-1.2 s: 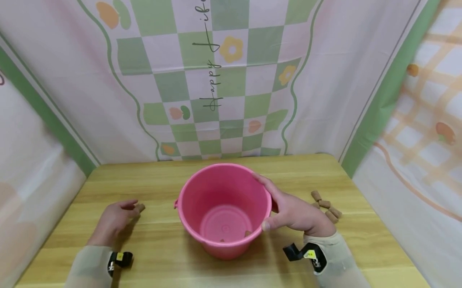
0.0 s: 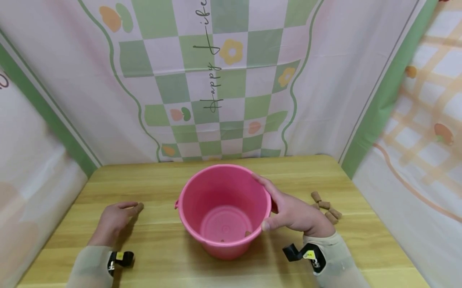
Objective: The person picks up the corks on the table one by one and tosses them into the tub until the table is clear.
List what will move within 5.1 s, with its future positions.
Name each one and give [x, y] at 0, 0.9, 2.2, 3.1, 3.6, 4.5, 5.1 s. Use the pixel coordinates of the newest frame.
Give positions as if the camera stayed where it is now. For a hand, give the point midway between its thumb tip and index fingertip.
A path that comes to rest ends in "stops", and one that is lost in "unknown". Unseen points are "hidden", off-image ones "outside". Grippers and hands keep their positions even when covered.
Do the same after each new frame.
small brown cork: [139, 206] [144, 197] [160, 187] [173, 191] [177, 193] [187, 194] [192, 194]
left hand: [150, 205] [152, 195] [168, 186] [180, 190] [185, 192] [196, 194] [200, 195]

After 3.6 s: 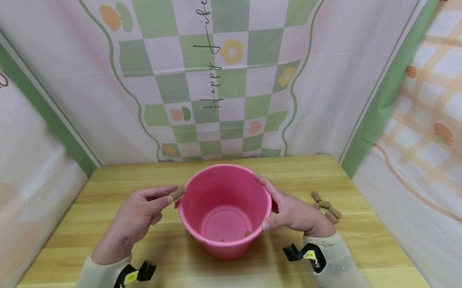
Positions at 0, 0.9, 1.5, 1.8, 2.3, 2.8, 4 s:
small brown cork: [178, 193] [188, 194] [192, 194] [194, 194] [206, 216] stops
left hand: [185, 192] [197, 194] [200, 194] [200, 194] [198, 191] [196, 189] [197, 196]

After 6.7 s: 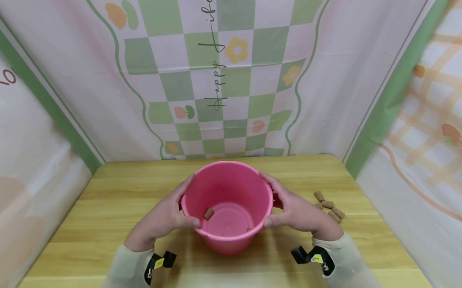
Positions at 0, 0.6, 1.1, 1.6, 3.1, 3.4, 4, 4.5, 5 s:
right hand: [270, 195] [296, 183] [329, 176] [343, 180] [347, 207] stops

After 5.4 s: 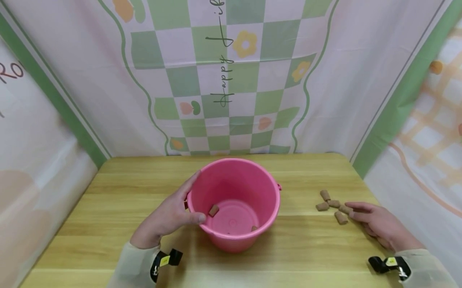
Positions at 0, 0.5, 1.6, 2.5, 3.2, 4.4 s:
small brown cork: [345, 210] [346, 208] [349, 207] [353, 201] [341, 189] [301, 184]
right hand: [354, 208] [358, 205] [362, 204] [368, 199] [355, 186] [313, 180]

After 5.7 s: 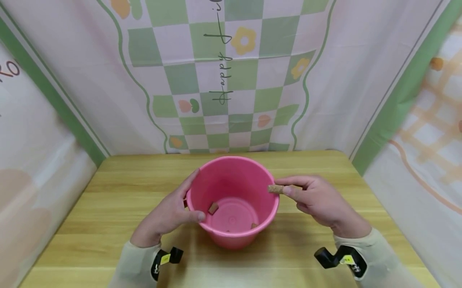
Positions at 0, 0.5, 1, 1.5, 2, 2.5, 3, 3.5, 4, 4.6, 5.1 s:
small brown cork: [276, 189] [273, 186] [268, 183] [265, 181] [265, 181] [222, 206] stops
right hand: [287, 186] [284, 183] [279, 181] [276, 180] [277, 179] [278, 179] [281, 178] [298, 181] [333, 171] [352, 183] [350, 194]

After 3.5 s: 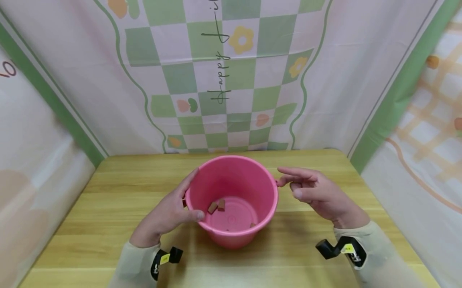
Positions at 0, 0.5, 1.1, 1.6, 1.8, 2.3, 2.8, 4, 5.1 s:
right hand: [296, 180] [331, 170] [350, 181] [348, 192] [348, 194] [345, 197] [342, 198] [344, 197] [339, 196]

